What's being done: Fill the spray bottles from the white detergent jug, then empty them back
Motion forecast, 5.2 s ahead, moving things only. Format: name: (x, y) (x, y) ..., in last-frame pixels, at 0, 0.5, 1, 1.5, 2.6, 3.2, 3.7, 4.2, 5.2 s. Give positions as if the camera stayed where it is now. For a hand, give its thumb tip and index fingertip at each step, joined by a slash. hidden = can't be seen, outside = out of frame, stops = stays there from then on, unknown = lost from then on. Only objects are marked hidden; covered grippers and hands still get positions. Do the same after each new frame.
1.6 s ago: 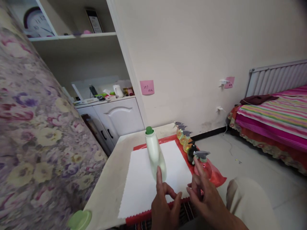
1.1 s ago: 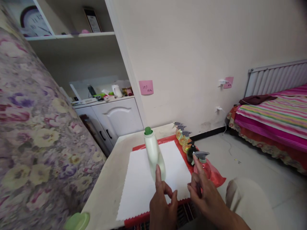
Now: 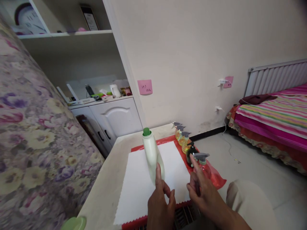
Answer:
pink translucent spray bottle: (205, 172) (205, 172) (205, 172) (205, 172) (205, 172) (205, 172) (204, 173) (203, 174) (172, 186)
gray and green spray head: (201, 158) (201, 158) (201, 158) (201, 158) (201, 158) (201, 158) (201, 158) (201, 159) (167, 165)
left hand: (168, 189)/(154, 166) (168, 182)/(154, 162) (168, 177)/(155, 158) (168, 175)/(156, 157) (164, 177)/(165, 172) (151, 180)/(154, 185) (152, 181)/(154, 186) (152, 181)/(153, 189) (154, 183)/(158, 181)
right hand: (190, 185)/(191, 157) (187, 178)/(189, 152) (187, 175)/(187, 151) (185, 173)/(187, 148) (179, 177)/(181, 178) (203, 181)/(211, 189) unknown

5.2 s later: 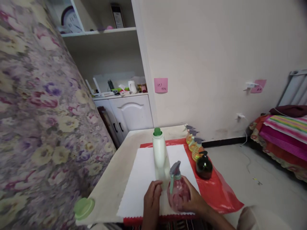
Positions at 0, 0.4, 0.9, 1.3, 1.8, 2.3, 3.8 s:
pink translucent spray bottle: (178, 194) (181, 206) (185, 206) (186, 207) (186, 209) (185, 211) (184, 204)
gray and green spray head: (175, 170) (173, 186) (175, 183) (177, 184) (175, 181) (173, 184) (160, 173)
left hand: (160, 185)/(163, 184) (175, 194)/(179, 185) (179, 191)/(177, 181) (179, 196)/(177, 181) (180, 196)/(176, 181) (178, 199)/(176, 183) (170, 181)/(167, 173)
right hand: (177, 206)/(175, 178) outside/(168, 195) outside/(169, 187) outside/(170, 190) outside/(172, 187) outside/(172, 186) outside/(175, 189)

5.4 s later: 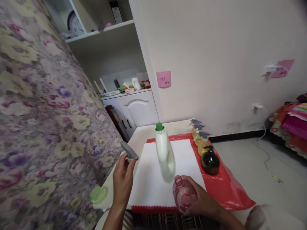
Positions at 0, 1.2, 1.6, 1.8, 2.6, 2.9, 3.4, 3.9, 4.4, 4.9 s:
pink translucent spray bottle: (185, 194) hidden (184, 167) (181, 150) (172, 128) (171, 127) (170, 126) stops
gray and green spray head: (129, 153) (144, 158) stops
left hand: (134, 159)/(132, 153) (146, 169)/(145, 162) (150, 172)/(151, 167) stops

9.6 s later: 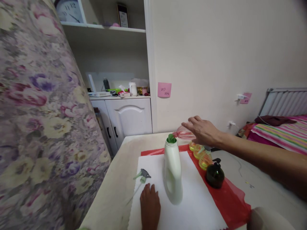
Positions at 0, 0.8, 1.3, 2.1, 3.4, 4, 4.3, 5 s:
pink translucent spray bottle: (185, 132) (184, 131) (183, 131) (177, 131) (196, 151) (203, 204) (203, 214) (205, 219)
gray and green spray head: (144, 175) (144, 175) (144, 175) (144, 175) (144, 176) (141, 172) (148, 178) (176, 185)
left hand: (154, 192)/(153, 186) (153, 192)/(154, 186) (154, 192)/(154, 186) (154, 192)/(154, 186) (144, 185)/(143, 179) (144, 175)/(144, 174) (154, 184)/(150, 177) (190, 195)/(180, 183)
right hand: (194, 138)/(184, 126) (195, 134)/(182, 126) (194, 130)/(181, 127) (188, 135)/(176, 129) (196, 158)/(194, 140) (210, 218)/(193, 187) outside/(194, 200) outside/(197, 201)

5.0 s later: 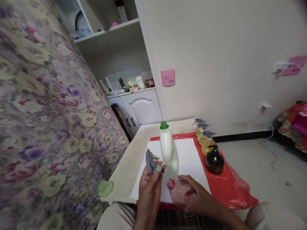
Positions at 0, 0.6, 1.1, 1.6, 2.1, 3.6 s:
pink translucent spray bottle: (181, 193) (184, 191) (184, 189) (187, 196) (187, 197) (188, 198)
gray and green spray head: (152, 163) (163, 174) (163, 173) (167, 169) (166, 168) (172, 171)
left hand: (157, 171)/(154, 162) (172, 182)/(168, 174) (172, 178)/(169, 171) (171, 180)/(172, 169) (172, 176)/(171, 167) (173, 180)/(174, 173)
right hand: (187, 214)/(179, 179) (184, 211)/(181, 177) (184, 205)/(182, 176) (193, 184)/(179, 188) (189, 183)/(180, 186) (194, 183)/(181, 194)

